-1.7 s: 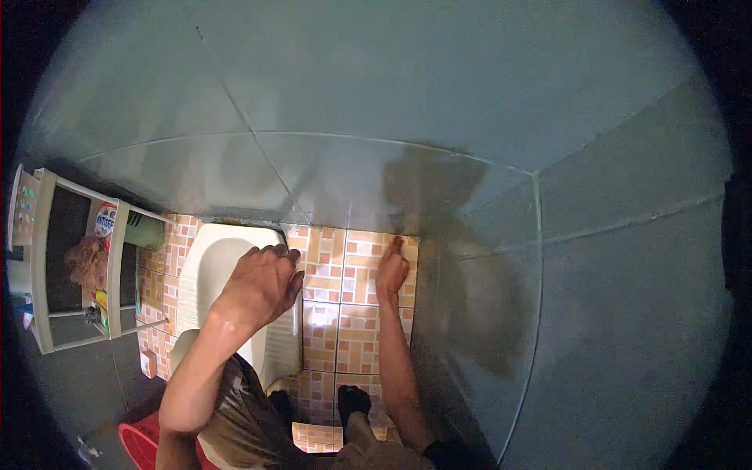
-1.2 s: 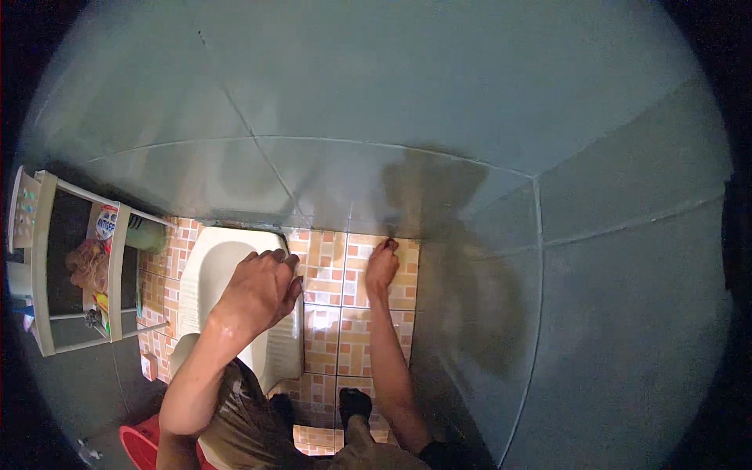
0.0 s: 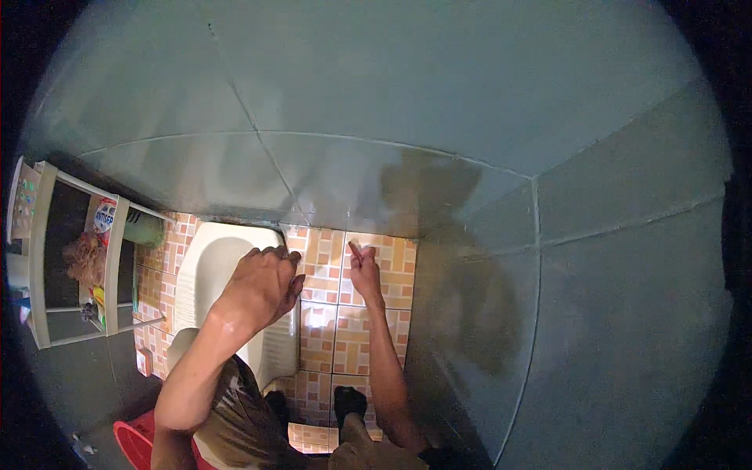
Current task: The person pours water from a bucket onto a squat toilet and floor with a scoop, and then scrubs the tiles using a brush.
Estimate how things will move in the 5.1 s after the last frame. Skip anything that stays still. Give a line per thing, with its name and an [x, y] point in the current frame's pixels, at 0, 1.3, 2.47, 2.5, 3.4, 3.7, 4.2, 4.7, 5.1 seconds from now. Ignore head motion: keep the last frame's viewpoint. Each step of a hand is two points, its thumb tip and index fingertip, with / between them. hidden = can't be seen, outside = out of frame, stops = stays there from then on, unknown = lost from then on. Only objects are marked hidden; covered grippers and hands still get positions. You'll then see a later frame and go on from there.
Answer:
small red scrub brush: [358, 251] [372, 243] [360, 246] [358, 245] [362, 243] [363, 238] [392, 245] [359, 246] [351, 239]
right hand: [353, 254]/[361, 255] [374, 242]/[372, 239] [365, 241]/[358, 242] [362, 241]/[355, 242] [366, 241]/[358, 243] [365, 236]/[359, 235] [388, 250]/[387, 245] [356, 245]/[360, 245] [351, 236]/[350, 239]

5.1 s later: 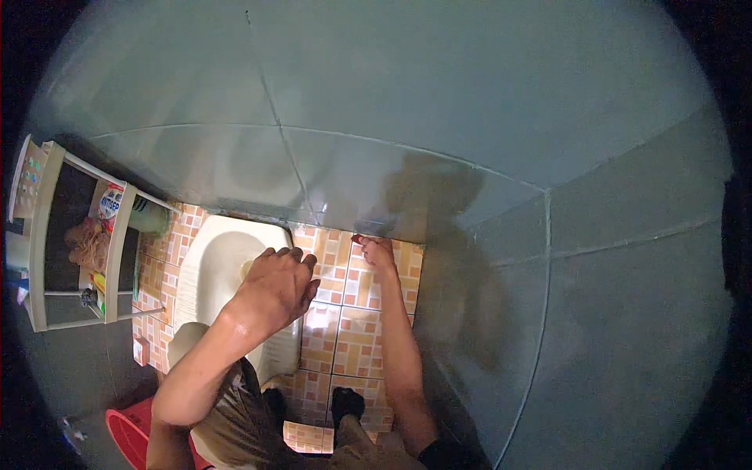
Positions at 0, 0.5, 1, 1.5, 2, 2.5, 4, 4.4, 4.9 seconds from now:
small red scrub brush: [363, 240] [397, 243] [401, 265] [380, 272] [358, 279] [379, 263] [365, 238] [408, 246] [362, 236]
left hand: [315, 284]/[311, 262] [329, 280]/[322, 261] [352, 308]/[354, 295] [355, 308]/[362, 291] [391, 328]/[404, 305] [435, 345]/[442, 322] [314, 261]/[316, 251] [310, 277]/[309, 269] [308, 265]/[308, 254]
right hand: [364, 237]/[362, 240] [391, 239]/[388, 240] [410, 265]/[403, 272] [391, 281]/[392, 283] [376, 275]/[373, 281] [386, 263]/[382, 266] [367, 243]/[363, 235] [404, 252]/[404, 243] [362, 242]/[360, 233]

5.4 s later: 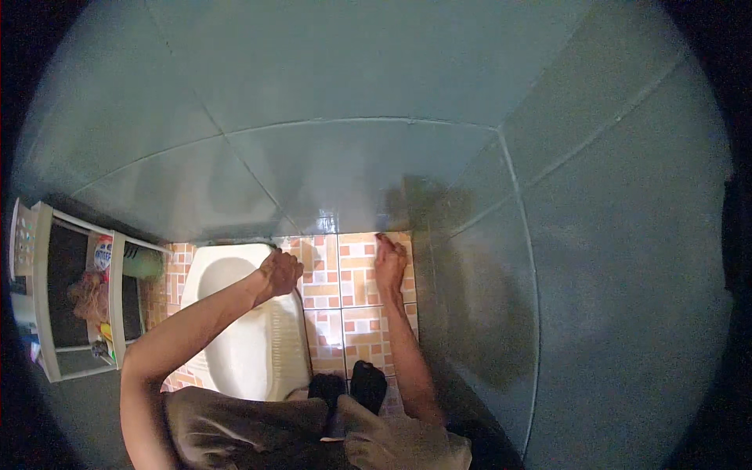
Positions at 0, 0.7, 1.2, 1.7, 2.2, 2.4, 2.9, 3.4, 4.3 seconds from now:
small red scrub brush: [384, 240] [369, 239] [328, 242] [383, 242] [338, 238] [371, 237] [316, 247] [375, 239] [344, 248]
right hand: [381, 243]/[378, 236] [369, 244]/[366, 240] [333, 246]/[330, 241] [385, 246]/[385, 239] [339, 243]/[335, 238] [367, 242]/[364, 237] [321, 248]/[319, 244] [373, 242]/[373, 236] [343, 251]/[345, 243]

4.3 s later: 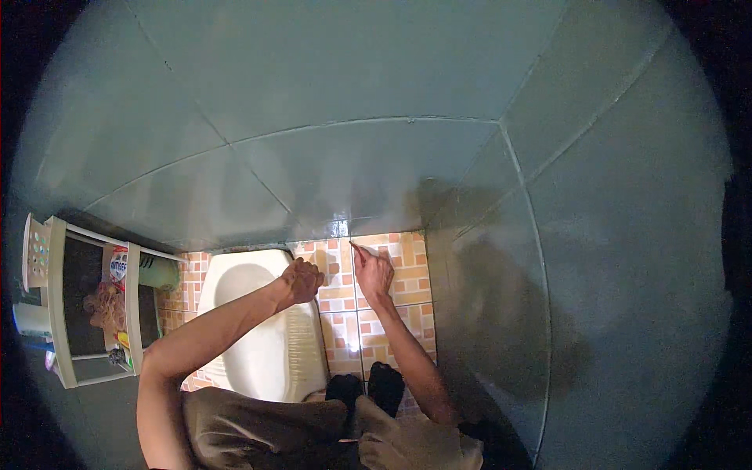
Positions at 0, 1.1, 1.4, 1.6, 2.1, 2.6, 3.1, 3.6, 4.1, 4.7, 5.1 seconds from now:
small red scrub brush: [360, 250] [363, 252] [361, 255] [359, 252] [353, 243] [355, 245] [356, 253] [353, 265] [354, 239] [354, 256] [353, 252]
right hand: [359, 254]/[360, 245] [360, 256]/[360, 247] [360, 257]/[367, 254] [355, 259]/[361, 259] [353, 250]/[355, 252] [354, 253]/[357, 259] [355, 258]/[357, 262] [353, 271]/[354, 274] [353, 248]/[354, 251] [355, 266]/[355, 267] [353, 259]/[355, 264]

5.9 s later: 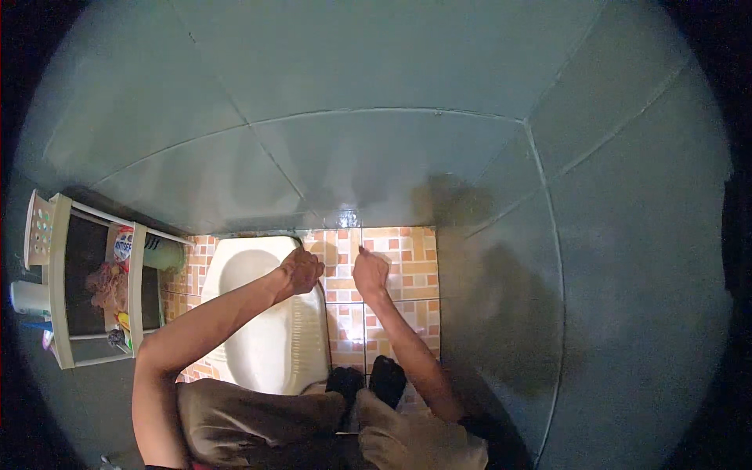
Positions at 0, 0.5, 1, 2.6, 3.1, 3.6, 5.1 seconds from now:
small red scrub brush: [362, 250] [360, 258] [360, 258] [366, 230] [360, 277] [362, 230] [402, 230]
right hand: [362, 258]/[362, 259] [360, 266]/[360, 268] [361, 267]/[362, 270] [361, 239]/[362, 242] [360, 282]/[362, 285] [361, 237]/[362, 240] [398, 229]/[395, 235]

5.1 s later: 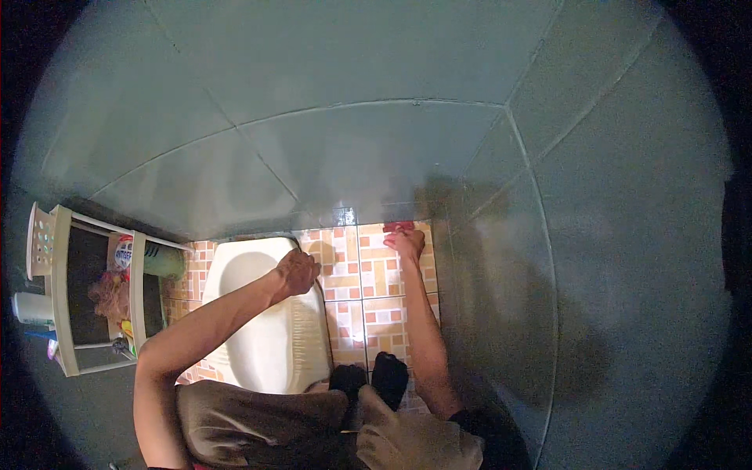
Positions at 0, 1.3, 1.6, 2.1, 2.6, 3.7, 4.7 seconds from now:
small red scrub brush: [398, 227] [399, 226] [346, 231] [393, 225] [363, 230] [341, 233] [358, 230]
right hand: [395, 225]/[392, 232] [396, 224]/[391, 235] [347, 228]/[347, 237] [392, 223]/[386, 232] [360, 226]/[354, 234] [344, 230]/[341, 238] [348, 231]/[345, 242]

